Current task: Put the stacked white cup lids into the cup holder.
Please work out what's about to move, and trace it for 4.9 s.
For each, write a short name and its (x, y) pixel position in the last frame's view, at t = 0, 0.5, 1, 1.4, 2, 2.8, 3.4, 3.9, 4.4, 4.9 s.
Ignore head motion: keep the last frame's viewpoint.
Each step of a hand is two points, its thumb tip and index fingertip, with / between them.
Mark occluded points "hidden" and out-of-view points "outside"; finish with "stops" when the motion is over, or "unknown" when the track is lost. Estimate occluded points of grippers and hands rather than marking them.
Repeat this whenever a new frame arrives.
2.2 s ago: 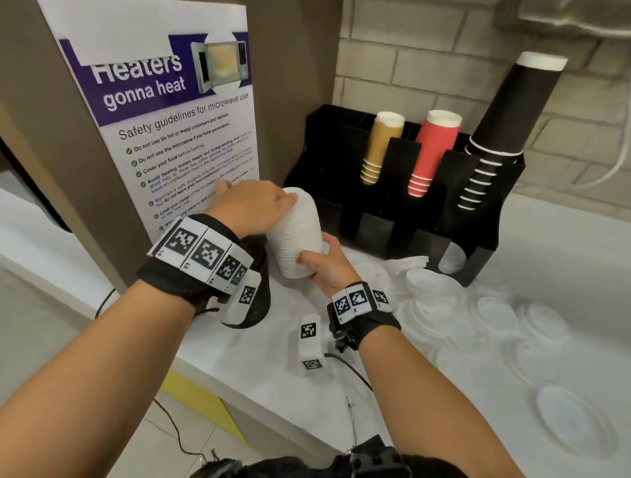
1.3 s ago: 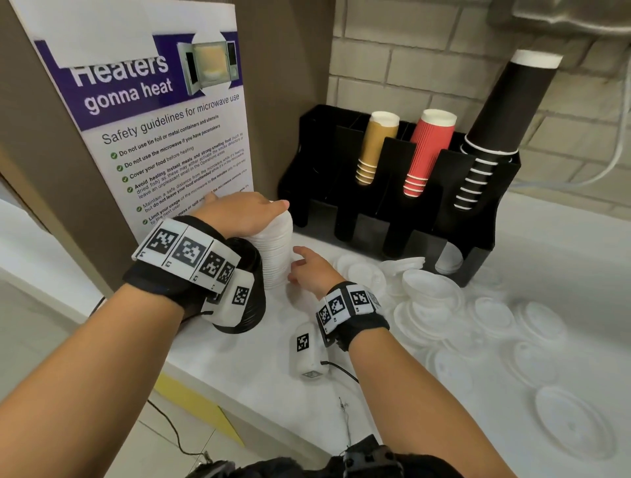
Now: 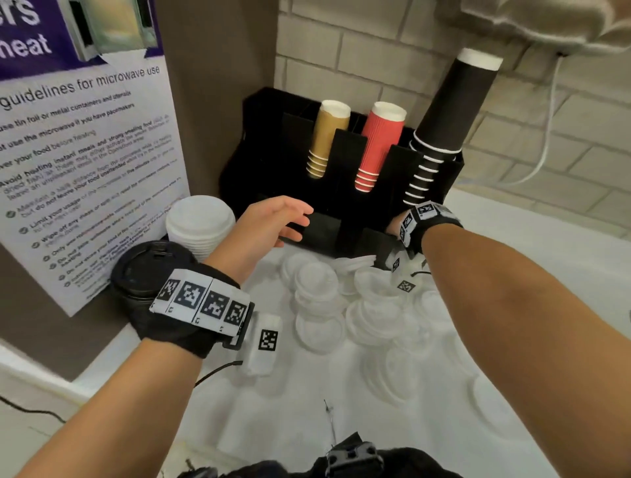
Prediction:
stack of small white lids: hidden hidden (342, 248) (308, 274) (268, 257) (311, 275) (302, 268) (272, 245) (266, 239) (300, 257)
white cup lid: (353, 263) (353, 263) (353, 263) (353, 263) (353, 263) hidden hidden (309, 261) (297, 255) (312, 250)
left hand: (297, 208)/(314, 209) (304, 214)/(320, 214) (322, 199)/(366, 229) (302, 222)/(342, 240) (276, 219)/(278, 235) (307, 229)/(343, 253) (297, 216)/(334, 237) (284, 210)/(281, 215) (277, 201)/(278, 209) (303, 214)/(320, 218)

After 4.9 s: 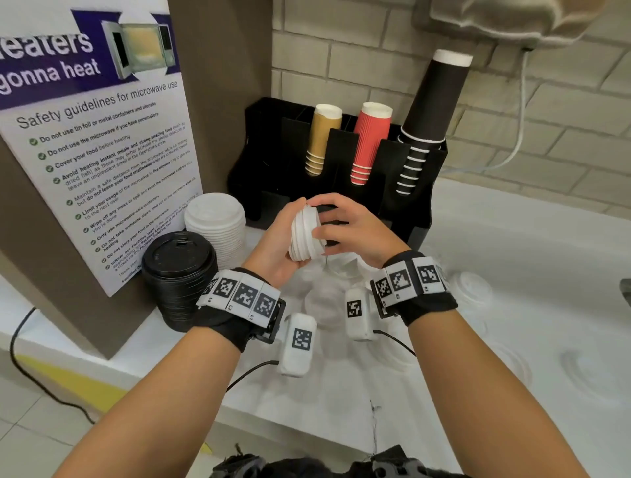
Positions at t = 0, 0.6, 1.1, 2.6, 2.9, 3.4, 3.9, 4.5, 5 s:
stack of small white lids: (305, 234) (289, 217) (278, 214) (284, 213) (283, 213) (289, 227) (328, 241) (309, 229) (311, 241)
white cup lid: hidden hidden hidden (303, 262) (293, 262) (321, 218) (343, 240) hidden hidden
white cup lid: hidden hidden hidden hidden hidden hidden hidden (347, 254) (339, 243)
left hand: (305, 199)/(321, 204) (296, 190)/(288, 189) (285, 189)/(275, 189) (296, 186)/(280, 185) (290, 187)/(277, 187) (295, 197)/(297, 204) (336, 209)/(334, 215) (319, 206)/(308, 207) (328, 220)/(321, 221)
right hand: (312, 231)/(305, 203) (313, 199)/(306, 205) (296, 272)/(297, 246) (304, 208)/(299, 213) (298, 279)/(286, 252) (323, 208)/(313, 202) (341, 239)/(339, 212) (350, 260)/(353, 246) (348, 239)/(342, 242)

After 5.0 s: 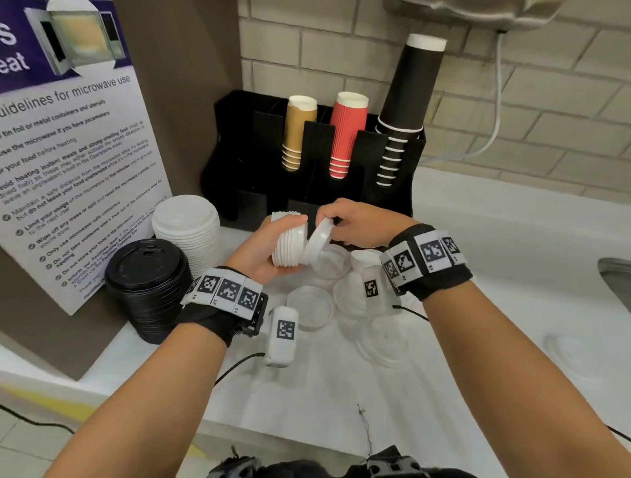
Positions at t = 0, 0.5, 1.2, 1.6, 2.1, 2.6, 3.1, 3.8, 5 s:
stack of small white lids: (289, 240) (314, 240) (324, 239) (305, 237) (299, 242) (308, 245) (315, 240) (313, 243) (258, 224)
white cup lid: (317, 241) (331, 235) hidden hidden hidden hidden hidden hidden hidden
white cup lid: hidden hidden (374, 269) (369, 262) (362, 237) (346, 222) (341, 235) (343, 234) hidden
left hand: (305, 218)/(299, 218) (324, 212)/(324, 214) (340, 218)/(333, 213) (317, 213)/(311, 211) (309, 218)/(301, 218) (316, 220)/(325, 218) (327, 222)/(322, 214) (329, 223)/(319, 214) (265, 205)/(253, 199)
right hand: (327, 236)/(321, 240) (334, 225)/(326, 209) (342, 224)/(338, 211) (382, 279)/(378, 262) (380, 222)/(370, 223) (336, 223)/(338, 204) (338, 247)/(331, 210) (344, 246)/(335, 199) (318, 255)/(318, 252)

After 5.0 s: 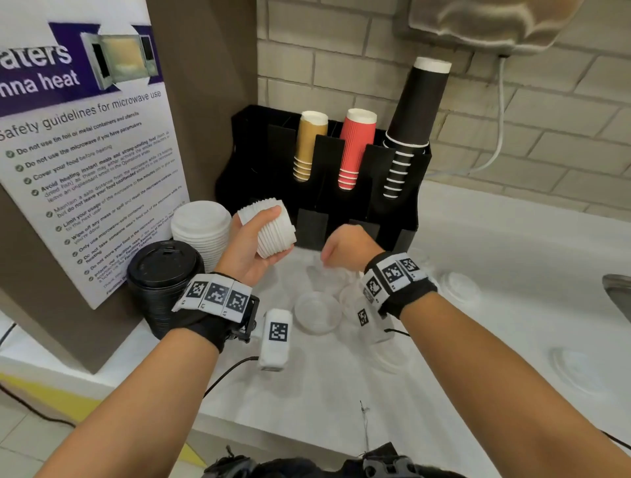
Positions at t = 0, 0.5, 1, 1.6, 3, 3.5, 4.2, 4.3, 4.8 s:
stack of small white lids: (270, 230) (308, 246) (323, 258) (297, 257) (340, 277) (325, 274) (305, 306) (305, 306) (311, 305)
white cup lid: hidden (333, 235) (343, 252) hidden hidden hidden hidden hidden hidden
white cup lid: (318, 311) (318, 311) (318, 311) (318, 311) (350, 262) hidden hidden hidden hidden
white cup lid: hidden hidden hidden hidden hidden hidden (362, 276) (353, 271) (314, 288)
left hand: (278, 212)/(266, 206) (310, 227)/(320, 223) (321, 239)/(332, 235) (290, 235)/(300, 235) (328, 256)/(337, 246) (314, 258)/(323, 252) (304, 283)/(304, 293) (307, 282)/(306, 289) (306, 272)/(312, 283)
right hand: (326, 262)/(326, 259) (345, 247)/(329, 208) (340, 242)/(332, 220) (331, 241)/(327, 252) (362, 261)/(364, 240) (365, 241)/(356, 240) (360, 289)/(356, 257) (349, 281)/(345, 251) (305, 306)/(297, 271)

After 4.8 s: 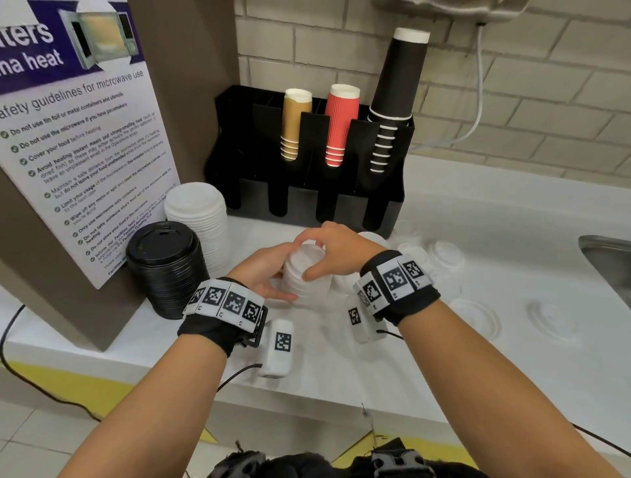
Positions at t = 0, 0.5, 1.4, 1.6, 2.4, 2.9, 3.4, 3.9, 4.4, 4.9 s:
stack of small white lids: (306, 276) (306, 275) (321, 268) (322, 267) (321, 270) (325, 267) (327, 267) (325, 269) (326, 268) (330, 264)
white cup lid: (352, 276) (352, 276) (328, 246) (326, 247) (320, 253) hidden hidden hidden hidden hidden
white cup lid: hidden hidden hidden hidden hidden (375, 308) (372, 252) (324, 250) (326, 252) hidden
left hand: (299, 246)/(306, 255) (287, 255)/(306, 240) (322, 274)/(311, 243) (322, 271)/(314, 243) (325, 270)/(321, 248) (327, 269)/(326, 246) (328, 271)/(329, 246) (332, 277)/(324, 244) (332, 275)/(326, 239) (338, 266)/(319, 223)
right hand: (300, 276)/(291, 245) (342, 268)/(337, 273) (337, 235)/(327, 224) (334, 243)/(322, 231) (319, 272)/(317, 236) (370, 326)/(366, 288) (364, 274)/(364, 238) (320, 271)/(313, 233) (325, 278)/(323, 216) (377, 335)/(366, 292)

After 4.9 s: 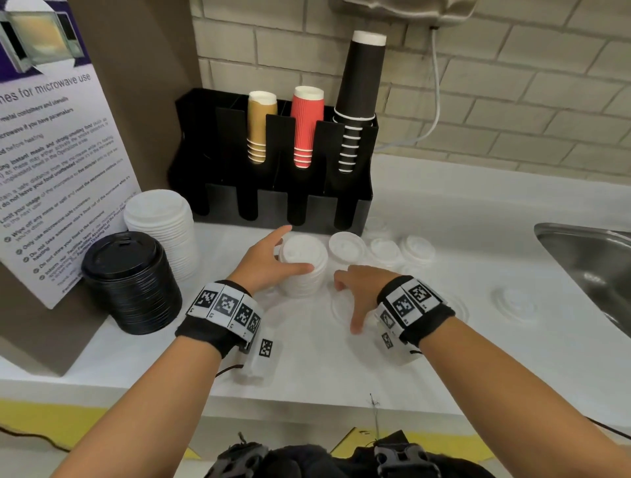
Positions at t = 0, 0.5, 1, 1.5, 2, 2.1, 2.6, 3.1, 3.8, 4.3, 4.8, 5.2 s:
stack of small white lids: (303, 265) (302, 264) (304, 262) (303, 264) (304, 263) (305, 262) (306, 259) (306, 259) (308, 259) (314, 257) stops
white cup lid: (350, 307) (342, 235) (304, 241) (302, 244) (306, 248) (306, 248) (308, 240) (308, 240) hidden hidden hidden hidden
white cup lid: (347, 246) (347, 246) (347, 246) (347, 246) (347, 246) (347, 246) (347, 246) (347, 246) (347, 246) (342, 239) (330, 228) (317, 235)
left hand: (310, 268)/(289, 225) (309, 265)/(298, 235) (309, 269)/(309, 240) (306, 266)/(300, 234) (307, 271)/(301, 229) (306, 273)/(303, 230) (308, 271)/(301, 228) (304, 261)/(303, 232) (310, 261)/(307, 229) (319, 265)/(316, 232) (319, 264)/(314, 232) (321, 262)/(300, 221)
right hand: (353, 332)/(340, 291) (332, 248)/(339, 219) (297, 259)/(302, 225) (307, 260)/(298, 238) (312, 271)/(306, 249) (312, 273)/(305, 249) (313, 256)/(312, 225) (314, 254)/(306, 232) (339, 225)/(335, 222) (342, 239)/(345, 234) (334, 221)/(324, 215) (311, 232)/(306, 217)

